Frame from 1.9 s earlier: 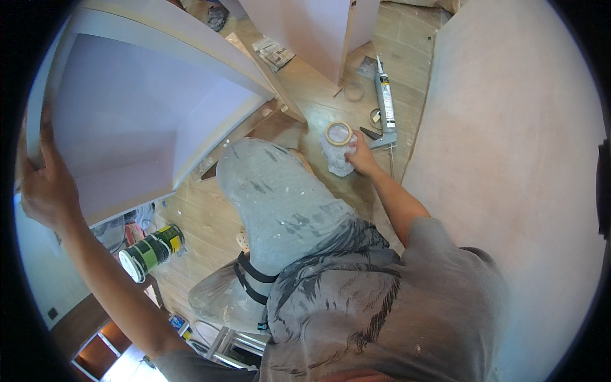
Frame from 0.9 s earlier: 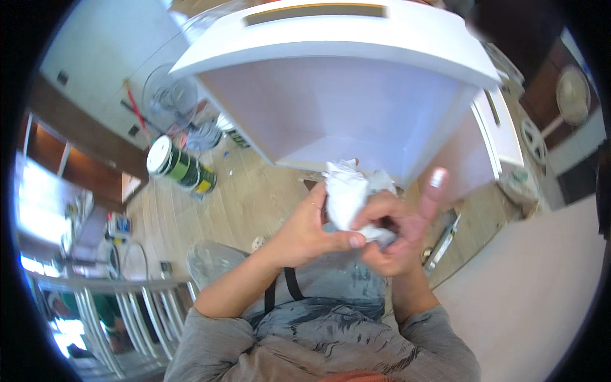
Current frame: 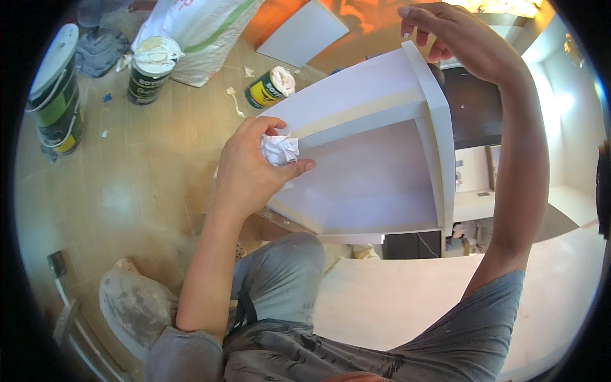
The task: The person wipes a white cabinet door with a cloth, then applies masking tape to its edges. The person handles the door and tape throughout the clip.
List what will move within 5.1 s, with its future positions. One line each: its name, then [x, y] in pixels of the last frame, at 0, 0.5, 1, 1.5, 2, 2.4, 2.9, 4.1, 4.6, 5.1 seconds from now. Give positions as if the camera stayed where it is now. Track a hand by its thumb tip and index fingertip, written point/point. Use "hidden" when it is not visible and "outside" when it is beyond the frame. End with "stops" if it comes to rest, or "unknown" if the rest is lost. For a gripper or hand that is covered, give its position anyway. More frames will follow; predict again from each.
white cloth rag: [279, 149] [282, 149] [282, 147] [281, 144] [276, 142] [275, 142] [277, 141] [274, 271] [250, 254] [358, 282]
left hand: [305, 167]/[280, 128] [303, 163]/[278, 134] [302, 159]/[278, 134] [300, 150]/[275, 129] [301, 148]/[274, 132] [300, 148]/[273, 131] [295, 147]/[268, 129] [219, 242]/[245, 205] [197, 280]/[245, 170] [358, 285]/[354, 267]
right hand: [412, 11]/[417, 34] [393, 35]/[408, 40] [397, 39]/[409, 40] [401, 41]/[414, 42] [408, 53]/[430, 57] [400, 59]/[439, 86] [569, 59]/[576, 82] [298, 309]/[296, 294] [317, 306]/[314, 274] [356, 309]/[371, 275]

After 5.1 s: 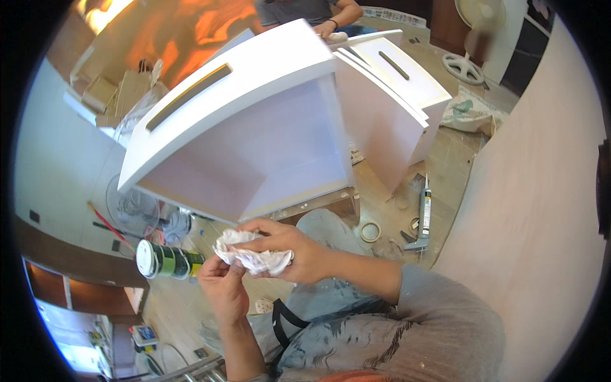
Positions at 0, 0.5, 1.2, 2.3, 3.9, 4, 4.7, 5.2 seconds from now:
white cloth rag: [252, 255] [380, 142] [308, 58] [335, 85] [352, 79] [356, 69] [307, 61] [315, 81]
left hand: [240, 260]/[231, 245] [243, 187]/[251, 162] [246, 52]/[238, 41] [264, 50]/[256, 42] [261, 53]/[254, 52] [261, 51]/[254, 51] stops
right hand: [260, 285]/[232, 248] [384, 107]/[371, 103] [308, 24]/[304, 27] [337, 92]/[324, 71] [347, 85]/[343, 64] [351, 75]/[346, 57] [304, 23]/[294, 28] [309, 54]/[301, 56]

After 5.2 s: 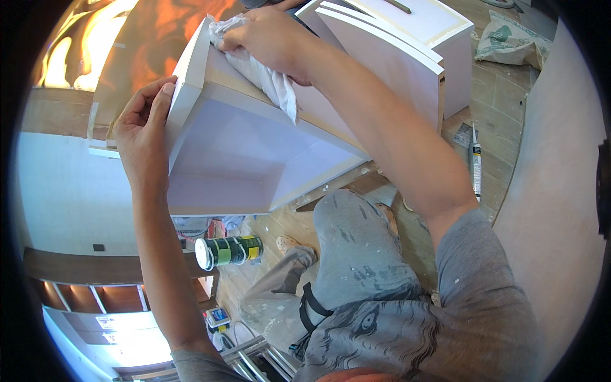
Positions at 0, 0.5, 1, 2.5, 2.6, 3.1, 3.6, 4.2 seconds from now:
white cloth rag: [258, 70] [297, 63] [270, 63] [278, 84] [288, 98] [269, 219] [228, 250] [191, 202]
left hand: [166, 84]/[172, 82] [165, 87]/[170, 81] [162, 87]/[169, 82] [170, 83]/[177, 80] [172, 82]/[179, 79] [213, 225]/[206, 202] [224, 265]/[224, 248] [162, 192]/[168, 184]
right hand: [229, 49]/[231, 52] [268, 27]/[261, 38] [235, 31]/[234, 41] [234, 56]/[237, 58] [243, 68]/[240, 62] [258, 175]/[240, 165] [234, 236]/[229, 226] [131, 145]/[130, 129]

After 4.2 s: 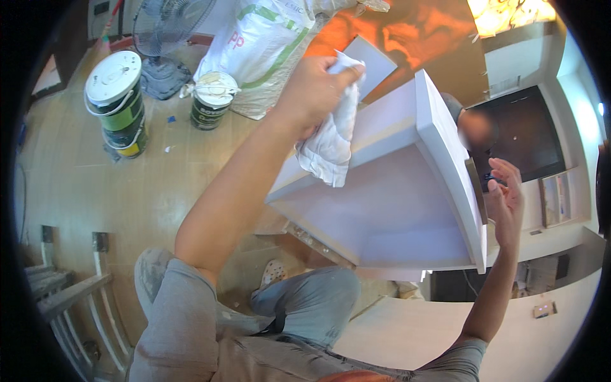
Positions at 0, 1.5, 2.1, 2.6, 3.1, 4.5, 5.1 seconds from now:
white cloth rag: [331, 129] [367, 125] [360, 169] [381, 130] [405, 114] [337, 152] [355, 291]
left hand: [362, 70]/[361, 77] [397, 64]/[390, 64] [413, 86]/[410, 83] [417, 79]/[412, 75] [404, 119]/[411, 111] [356, 112]/[366, 106] [351, 282]/[346, 261]
right hand: [492, 183]/[493, 164] [476, 179]/[469, 169] [476, 180]/[469, 173] [475, 178]/[468, 171] [476, 178]/[468, 168] [482, 175]/[474, 164] [361, 315]/[357, 279]

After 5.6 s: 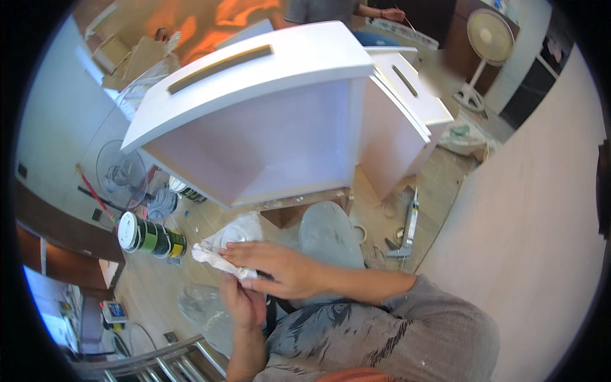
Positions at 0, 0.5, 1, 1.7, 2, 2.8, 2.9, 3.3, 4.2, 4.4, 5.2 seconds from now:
white cloth rag: [229, 246] [262, 290] [283, 247] [409, 195] [392, 230] [419, 203] [411, 206] [400, 201] [394, 209] stops
white drawer with brass handle: [258, 119] [258, 119] [258, 119] [258, 119] [258, 119] [258, 119] [258, 119] [258, 119] [258, 119] [258, 119] [275, 138]
left hand: [224, 271]/[235, 247] [287, 305]/[281, 297] [225, 279]/[197, 244] [182, 263]/[181, 258] [174, 286]/[175, 292] [171, 285]/[170, 290] [171, 284]/[170, 289] [171, 281]/[170, 287] [176, 282]/[174, 284] [176, 265]/[169, 261] unknown
right hand: [248, 287]/[228, 259] [279, 297]/[267, 280] [294, 251]/[275, 231] [427, 197]/[413, 184] [410, 224]/[402, 220] [436, 208]/[430, 198] [426, 209]/[420, 201] [415, 204]/[410, 197] [367, 222]/[365, 222] [373, 193]/[373, 195] [377, 123]/[365, 121]

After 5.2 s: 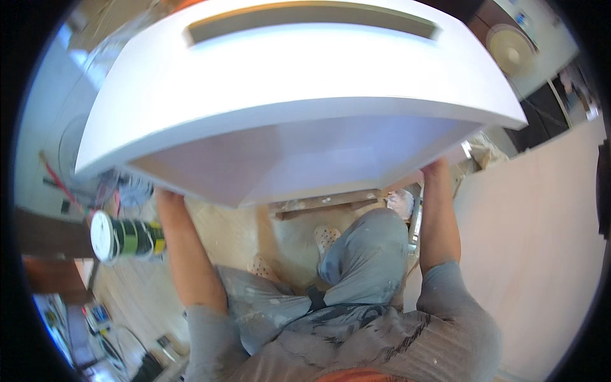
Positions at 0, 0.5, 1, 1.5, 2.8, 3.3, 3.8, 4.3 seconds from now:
white drawer with brass handle: [301, 119] [248, 140] [155, 236] [194, 217] [212, 232] [218, 255] stops
paint-stained wooden stool: [325, 203] [325, 203] [325, 203] [325, 203] [325, 203] [325, 203] [325, 203] [324, 132]
right hand: [428, 129]/[414, 123] [391, 102]/[379, 99] [218, 149]/[211, 151] [235, 167]/[230, 166] [239, 174]/[237, 176] [241, 182]/[240, 187] [341, 195]/[328, 202] [340, 152]/[333, 155]

